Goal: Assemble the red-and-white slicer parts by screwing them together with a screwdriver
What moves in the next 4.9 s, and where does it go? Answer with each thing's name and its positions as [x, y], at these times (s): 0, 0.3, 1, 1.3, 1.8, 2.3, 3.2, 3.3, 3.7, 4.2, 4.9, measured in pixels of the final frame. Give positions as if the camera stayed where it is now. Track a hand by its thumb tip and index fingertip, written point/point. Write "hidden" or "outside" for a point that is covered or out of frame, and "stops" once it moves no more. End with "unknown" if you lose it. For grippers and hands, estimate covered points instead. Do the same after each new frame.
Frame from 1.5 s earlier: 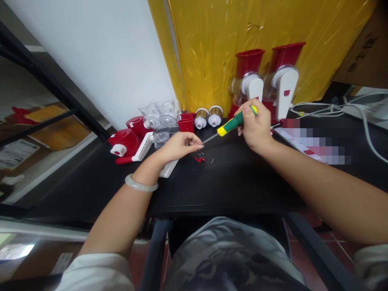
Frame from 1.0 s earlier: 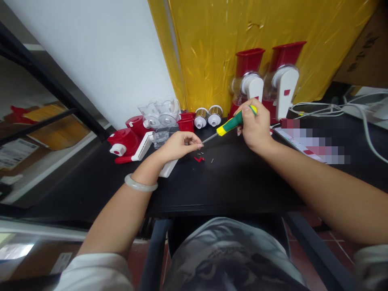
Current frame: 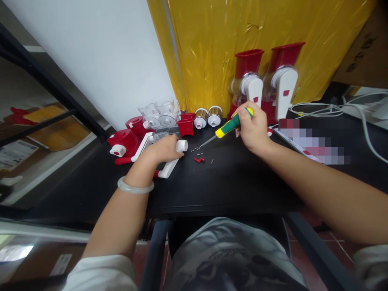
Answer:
green and yellow screwdriver: [229, 126] [231, 121] [232, 117] [231, 118] [231, 117] [230, 119] [219, 124] [219, 124] [215, 119] [218, 115] [218, 121]
white crank handle with red grip: [172, 163] [175, 157] [179, 152] [180, 153] [180, 153] [181, 153] [182, 154] [183, 154] [183, 148] [189, 144] [189, 152]
left hand: [183, 155]/[179, 145] [186, 145]/[182, 136] [189, 137]/[186, 128] [189, 138]/[186, 129] [190, 138]/[186, 129] [190, 138]/[186, 129] [190, 140]/[186, 128] [191, 140]/[186, 128] [189, 119]/[185, 119] [192, 110]/[190, 113] [194, 119]/[193, 120]
right hand: [240, 109]/[237, 117] [247, 104]/[241, 112] [253, 100]/[245, 109] [252, 102]/[244, 109] [252, 102]/[243, 111] [249, 102]/[242, 110] [230, 117]/[228, 117] [229, 117]/[228, 116] [224, 113]/[224, 113] [228, 104]/[228, 110] [228, 113]/[227, 115]

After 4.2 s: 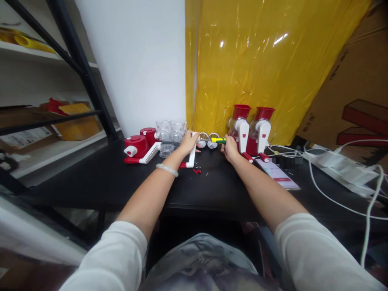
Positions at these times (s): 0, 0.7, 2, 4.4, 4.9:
green and yellow screwdriver: [217, 140] [217, 145] [216, 146] [210, 155] [210, 155]
white crank handle with red grip: [192, 157] [191, 163] [190, 164] [186, 164] [186, 164]
left hand: [200, 133]/[197, 134] [199, 139]/[198, 140] [198, 141]/[197, 143] unknown
right hand: [225, 134]/[225, 138] [224, 140]/[223, 141] [226, 140]/[223, 144] [212, 151]/[215, 154] [212, 152]/[215, 154]

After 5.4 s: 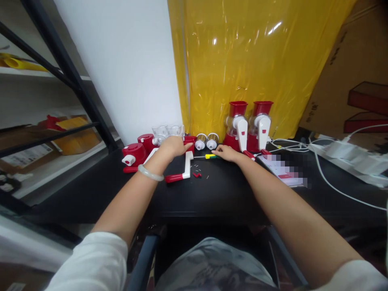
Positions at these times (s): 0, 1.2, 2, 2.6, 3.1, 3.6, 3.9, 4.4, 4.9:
green and yellow screwdriver: [210, 156] [217, 143] stops
white crank handle with red grip: [187, 167] [185, 156] stops
left hand: [196, 140]/[187, 144] [190, 148]/[190, 142] stops
right hand: [212, 153]/[216, 154] [223, 141]/[223, 143] [223, 142]/[224, 143] [224, 141]/[224, 142] [224, 142]/[224, 143] [222, 143]/[222, 140] [221, 142]/[222, 141] [225, 140]/[225, 139] [224, 142]/[226, 139]

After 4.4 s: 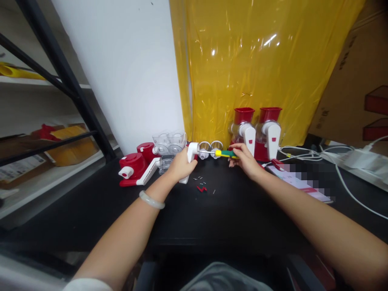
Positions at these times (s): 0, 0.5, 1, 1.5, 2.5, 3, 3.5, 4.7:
white crank handle with red grip: [189, 166] [189, 167] [190, 168] [193, 171] [194, 177] stops
left hand: [195, 160]/[195, 150] [194, 161]/[194, 151] [195, 162]/[194, 153] [199, 167]/[198, 159] [200, 152]/[199, 158] stops

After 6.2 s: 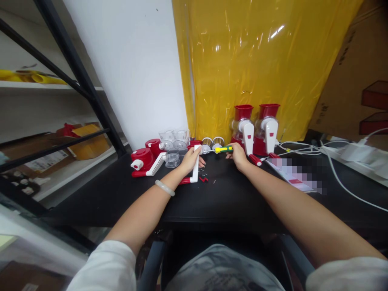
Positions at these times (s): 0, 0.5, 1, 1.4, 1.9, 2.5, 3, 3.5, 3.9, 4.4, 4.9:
right hand: [232, 146]/[229, 146] [231, 145]/[229, 145] [232, 138]/[232, 147] [234, 140]/[231, 145] [232, 142]/[231, 144] [232, 138]/[233, 147] [232, 145]/[230, 144] [230, 143]/[230, 145] [230, 139]/[230, 146] [231, 143]/[229, 146] [231, 146]/[229, 145]

